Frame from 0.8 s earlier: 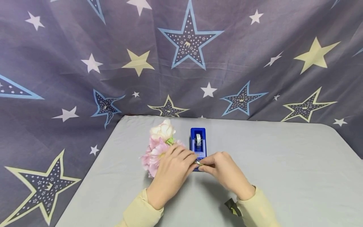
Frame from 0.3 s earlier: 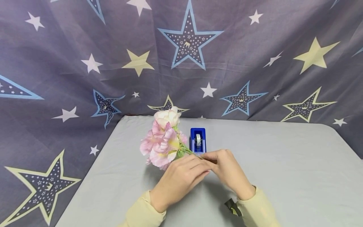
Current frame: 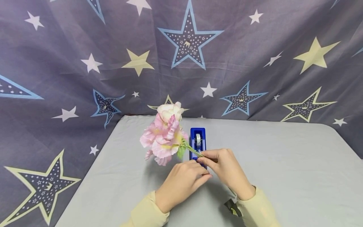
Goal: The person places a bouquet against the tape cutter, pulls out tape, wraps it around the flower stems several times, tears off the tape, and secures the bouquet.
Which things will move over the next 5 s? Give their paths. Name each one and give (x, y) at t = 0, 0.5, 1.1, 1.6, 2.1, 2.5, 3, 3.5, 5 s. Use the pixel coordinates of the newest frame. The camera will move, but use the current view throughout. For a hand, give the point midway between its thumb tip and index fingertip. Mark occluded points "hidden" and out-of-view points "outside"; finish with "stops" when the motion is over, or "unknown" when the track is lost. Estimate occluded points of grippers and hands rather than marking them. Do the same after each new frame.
pink and white flower bouquet: (175, 140) (180, 131) (183, 126) (188, 124) (195, 122) (199, 122) (201, 122) (205, 121) (223, 125)
left hand: (204, 176) (206, 178) (204, 175) (204, 175) (203, 174) (203, 175) (202, 175) (203, 175) (220, 178)
right hand: (193, 157) (193, 157) (193, 153) (194, 153) (196, 155) (198, 156) (199, 157) (199, 157) (215, 157)

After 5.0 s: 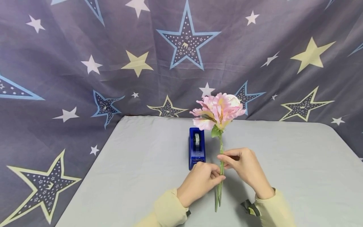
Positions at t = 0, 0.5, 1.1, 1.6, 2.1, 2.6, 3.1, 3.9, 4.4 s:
pink and white flower bouquet: (221, 124) (234, 123) (247, 122) (257, 124) (266, 125) (268, 127) (271, 130) (269, 136) (271, 137)
left hand: (219, 177) (229, 177) (244, 176) (255, 178) (264, 179) (269, 181) (273, 181) (277, 185) (279, 186)
right hand: (213, 156) (225, 156) (238, 155) (249, 157) (258, 158) (262, 158) (266, 160) (267, 163) (269, 165)

